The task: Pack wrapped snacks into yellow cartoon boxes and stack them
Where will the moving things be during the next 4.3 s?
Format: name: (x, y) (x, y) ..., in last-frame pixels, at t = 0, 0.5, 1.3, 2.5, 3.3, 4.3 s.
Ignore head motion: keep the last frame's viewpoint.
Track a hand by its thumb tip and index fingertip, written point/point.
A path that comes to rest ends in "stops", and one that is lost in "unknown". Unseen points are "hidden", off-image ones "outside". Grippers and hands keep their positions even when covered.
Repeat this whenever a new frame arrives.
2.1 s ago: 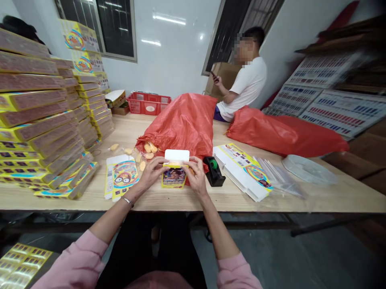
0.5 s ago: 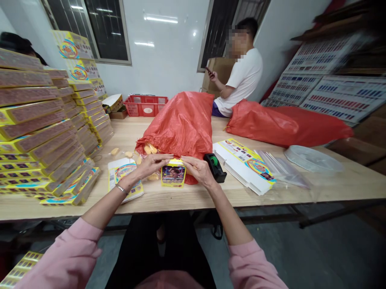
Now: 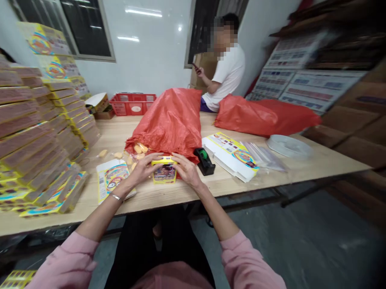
small yellow cartoon box: (164, 171) (166, 169) (166, 171) (164, 172) (97, 148) hidden
left hand: (162, 165)/(164, 159) (164, 163)/(162, 159) (165, 165)/(163, 164) (167, 167)/(166, 164) (97, 148)/(97, 146) unknown
right hand: (174, 167)/(170, 160) (210, 161)/(212, 166) (191, 170)/(189, 173) (163, 175)/(168, 187) (145, 177)/(143, 178) (127, 159)/(124, 156)

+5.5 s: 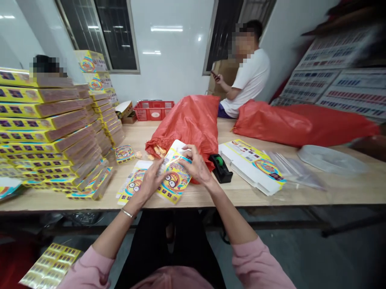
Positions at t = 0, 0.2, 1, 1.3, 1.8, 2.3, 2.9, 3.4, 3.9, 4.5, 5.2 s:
yellow cartoon box with white flaps: (176, 173) (187, 170) (186, 175) (185, 174) (188, 170) (187, 171) (187, 172) (187, 172) (185, 175) (186, 178) (178, 193)
left hand: (170, 171)/(165, 159) (182, 176)/(176, 161) (184, 171)/(182, 167) (179, 166)/(175, 156) (181, 170)/(179, 155) (179, 160)/(180, 159) (180, 161)/(181, 160) (181, 158)/(183, 156) (184, 155)/(186, 152) (182, 159)/(185, 159) (185, 162)/(184, 166)
right hand: (179, 161)/(181, 151) (186, 164)/(184, 156) (197, 168)/(206, 159) (191, 167)/(197, 160) (197, 167)/(199, 157) (197, 162)/(197, 164) (197, 162)/(198, 155) (196, 161)/(195, 157) (198, 157)/(194, 155) (197, 163)/(193, 161) (192, 165)/(189, 167)

